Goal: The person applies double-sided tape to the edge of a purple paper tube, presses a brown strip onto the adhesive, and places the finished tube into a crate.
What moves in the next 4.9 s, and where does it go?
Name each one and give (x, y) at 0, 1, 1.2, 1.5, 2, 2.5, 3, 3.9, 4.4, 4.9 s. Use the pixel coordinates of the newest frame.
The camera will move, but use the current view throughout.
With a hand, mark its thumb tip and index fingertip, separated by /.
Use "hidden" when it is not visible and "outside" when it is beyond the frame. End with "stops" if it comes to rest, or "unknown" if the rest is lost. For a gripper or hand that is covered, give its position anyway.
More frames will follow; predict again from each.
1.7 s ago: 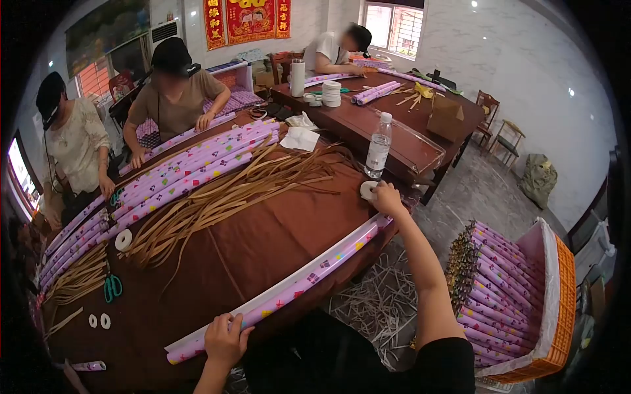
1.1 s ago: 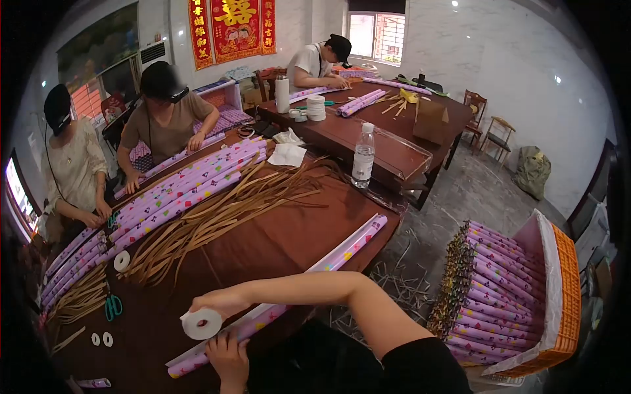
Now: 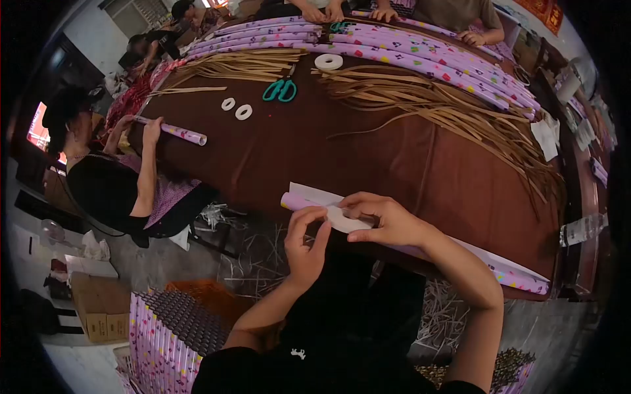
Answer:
white double-sided tape roll: (348, 219) (360, 220) (371, 217) (370, 204) (365, 199) (367, 197) (366, 198) (395, 206) (498, 254) (489, 249)
left hand: (329, 224)/(324, 211) (292, 193)/(283, 176) (296, 189)/(287, 173) (296, 186)/(289, 169) (295, 183)/(289, 167) (296, 183)/(291, 169) (297, 183)/(292, 169) (345, 217)/(344, 205) stops
right hand: (350, 242)/(352, 226) (357, 235)/(350, 211) (361, 230)/(352, 219) (358, 225)/(353, 217) (355, 220)/(357, 209) (354, 216)/(358, 207) (355, 217)/(354, 206) (384, 214)/(388, 187) (487, 251)/(506, 236) (477, 246)/(501, 234)

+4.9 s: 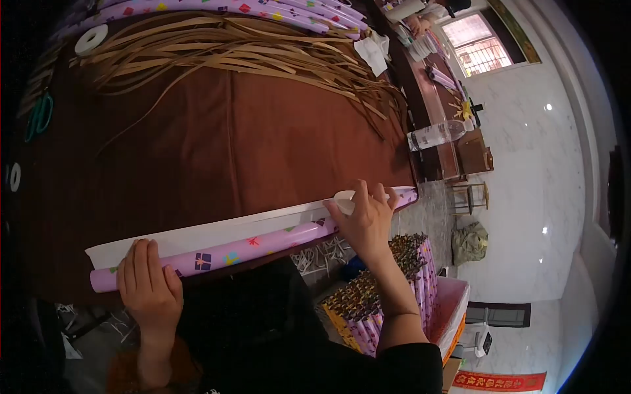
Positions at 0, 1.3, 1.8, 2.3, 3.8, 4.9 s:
white double-sided tape roll: (347, 201) (347, 201) (415, 196) (402, 188) (374, 191) (398, 189)
purple patterned paper tube: (271, 241) (310, 232) (320, 222) (324, 222) (285, 227) (294, 226)
left hand: (161, 263)/(149, 242) (330, 229)/(322, 212) (329, 228)/(321, 209) (330, 231)/(321, 206) (355, 215)/(348, 201) (353, 216)/(346, 199)
right hand: (331, 202)/(356, 181) (336, 203)/(357, 184) (406, 197)/(417, 187) (393, 188)/(410, 182) (366, 192)/(390, 182) (390, 187)/(408, 176)

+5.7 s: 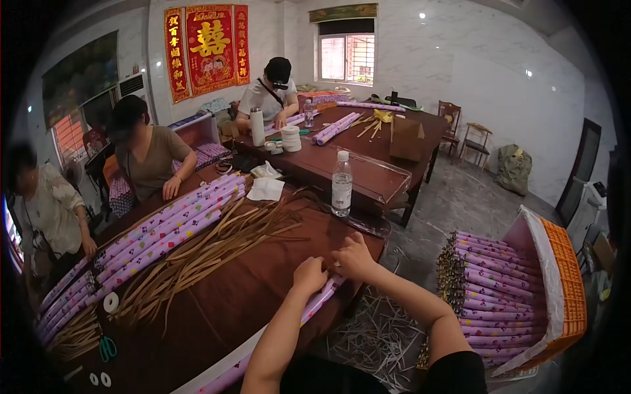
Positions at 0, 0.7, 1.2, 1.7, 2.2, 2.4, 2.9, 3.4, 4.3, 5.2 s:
white double-sided tape roll: (345, 253) (346, 246) (335, 251) (338, 248) (336, 245) stops
purple patterned paper tube: (258, 350) (260, 351) (263, 350) (264, 350) (261, 355) (256, 355) (251, 356) (263, 348) (271, 340) (241, 373)
left hand: (327, 271)/(324, 266) (331, 271)/(328, 268) (331, 269)/(330, 269) (330, 269)/(329, 268) (331, 271)/(329, 271) (331, 270)/(329, 271) (317, 247)/(319, 245) (356, 354)/(348, 340) (241, 381)/(229, 370) (242, 384)/(234, 375)
right hand: (335, 264)/(340, 260) (342, 260)/(337, 250) (338, 266)/(334, 263) (338, 267)/(335, 264) (340, 261)/(324, 252) (332, 254)/(313, 246) (322, 303)/(314, 289) (313, 317)/(302, 307) (329, 298)/(322, 287) outside

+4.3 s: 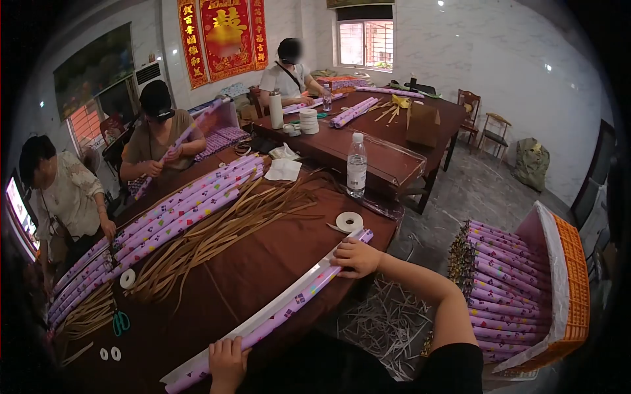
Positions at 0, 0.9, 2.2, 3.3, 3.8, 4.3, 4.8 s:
purple patterned paper tube: (280, 313) (249, 344) (251, 345) (251, 345) (251, 346) (256, 343) (256, 343)
left hand: (248, 353)/(237, 341) (249, 355)/(241, 347) (166, 382)/(148, 375) (165, 382)/(144, 378) (163, 381)/(143, 378) (157, 379)/(142, 372) (156, 376)/(145, 369)
right hand: (339, 275)/(333, 264) (174, 375)/(174, 378) (164, 375)/(161, 373) (165, 378)/(165, 375) (161, 372)/(160, 370) (156, 366)/(156, 362) (155, 365)/(156, 362)

